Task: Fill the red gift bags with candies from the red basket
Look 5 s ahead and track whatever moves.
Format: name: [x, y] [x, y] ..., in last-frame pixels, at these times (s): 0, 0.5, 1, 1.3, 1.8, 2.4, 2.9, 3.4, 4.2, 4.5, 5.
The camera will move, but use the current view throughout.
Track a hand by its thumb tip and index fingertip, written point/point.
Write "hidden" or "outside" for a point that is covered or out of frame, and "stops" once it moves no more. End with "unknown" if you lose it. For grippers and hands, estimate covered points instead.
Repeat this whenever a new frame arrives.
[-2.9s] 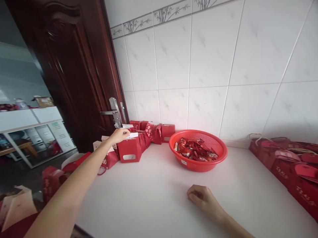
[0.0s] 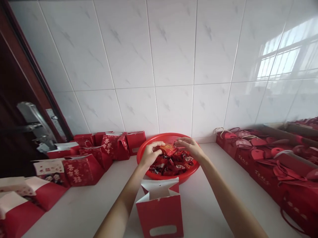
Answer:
handful of red-wrapped candies: [168, 150] [164, 154] [162, 153] stops
left hand: [163, 151]/[165, 145] [162, 149]/[165, 147] [161, 149]/[164, 146] [161, 149]/[164, 146] [165, 145]/[157, 154] [163, 146]/[157, 152] [164, 146]/[156, 153] [163, 145]/[156, 152] [154, 144]/[154, 136] [154, 145]/[161, 142] [155, 146]/[161, 143]
right hand: [177, 141]/[176, 141] [179, 163]/[173, 158] unknown

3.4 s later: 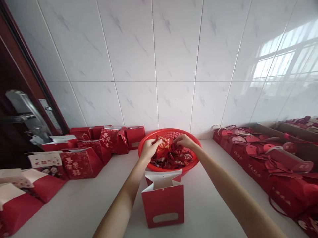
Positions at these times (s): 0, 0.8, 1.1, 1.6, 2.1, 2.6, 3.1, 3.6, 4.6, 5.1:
left hand: [164, 140]/[157, 147] [155, 138]/[154, 131] [155, 140]/[161, 137] [156, 141]/[162, 138] [157, 142]/[162, 138] [157, 142]/[163, 139] [158, 142]/[163, 139] [158, 142]/[163, 139] [165, 144]/[165, 138] [168, 143]/[167, 138]
right hand: [177, 145]/[174, 145] [175, 140]/[172, 137] [180, 146]/[179, 147] [183, 156]/[181, 154] [181, 157]/[181, 153] [175, 156]/[178, 152] [176, 158]/[177, 151] [174, 151]/[174, 145] [172, 147]/[172, 142] [172, 148]/[168, 142]

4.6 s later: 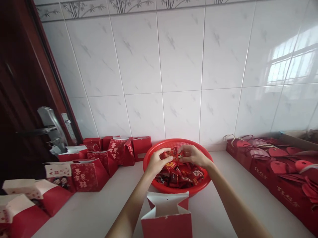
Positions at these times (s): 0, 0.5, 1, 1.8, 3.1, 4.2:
handful of red-wrapped candies: [170, 158] [172, 161] [173, 163] [173, 164] [170, 160] [169, 159]
left hand: [172, 157]/[172, 149] [175, 156]/[174, 150] [175, 156]/[176, 154] [176, 157]/[177, 158] [171, 152]/[171, 157] [170, 150]/[170, 154]
right hand: [179, 161]/[179, 155] [179, 162]/[175, 154] [178, 161]/[178, 154] [178, 160]/[176, 158] [192, 169]/[188, 165] [188, 171]/[186, 164]

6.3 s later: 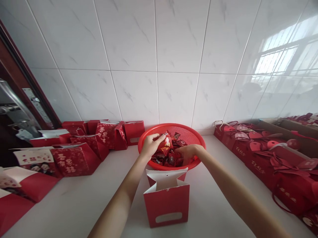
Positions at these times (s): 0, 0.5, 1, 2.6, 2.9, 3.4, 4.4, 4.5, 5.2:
handful of red-wrapped candies: [164, 143] [165, 142] [164, 141] [166, 134] [171, 132] [176, 135] [176, 169] stops
right hand: [186, 168]/[179, 160] [180, 162]/[179, 161] [174, 146]/[175, 147] [171, 133]/[176, 134] [175, 131]/[183, 140] [190, 130]/[194, 142] [184, 159]/[184, 163] [182, 159]/[182, 163] [184, 160]/[181, 162]

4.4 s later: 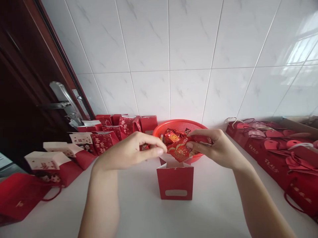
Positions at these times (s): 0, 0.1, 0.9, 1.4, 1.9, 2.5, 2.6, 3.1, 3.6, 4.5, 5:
handful of red-wrapped candies: [181, 150] [181, 151] [181, 153] [181, 156] [191, 150] [180, 149] [179, 149] [172, 148] [177, 148] hidden hidden
left hand: [159, 151]/[161, 149] [161, 156]/[161, 155] [171, 170]/[164, 160] [171, 172]/[169, 160] [172, 168]/[169, 159] [171, 167]/[171, 159] [170, 167]/[171, 158] [179, 161]/[181, 148] [175, 155]/[185, 139] [176, 155]/[176, 153] [176, 156]/[179, 151]
right hand: [188, 143]/[188, 148] [187, 144]/[187, 148] [188, 145]/[186, 148] [188, 151]/[189, 158] [187, 147]/[191, 146] [178, 158]/[175, 160] [179, 156]/[174, 157] [174, 152]/[175, 148] [177, 151]/[175, 147] [184, 153]/[182, 156] [186, 157]/[186, 166]

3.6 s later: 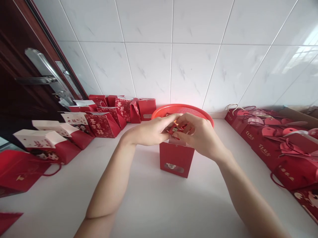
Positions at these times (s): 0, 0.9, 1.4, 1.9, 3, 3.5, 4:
red gift bag with oval window: [176, 158] [176, 155] [177, 155] [176, 155] [188, 143] [182, 135] [181, 134]
left hand: [175, 137]/[185, 122] [175, 137]/[175, 135] [175, 138]/[178, 134] [174, 137]/[177, 135] [177, 118]/[177, 116] [173, 105]/[173, 103] [169, 103]/[171, 106]
right hand: [177, 133]/[175, 129] [184, 135]/[182, 138] [185, 139]/[185, 147] [181, 138]/[188, 149] [195, 116]/[199, 121] [201, 107]/[194, 110] [199, 105]/[187, 110]

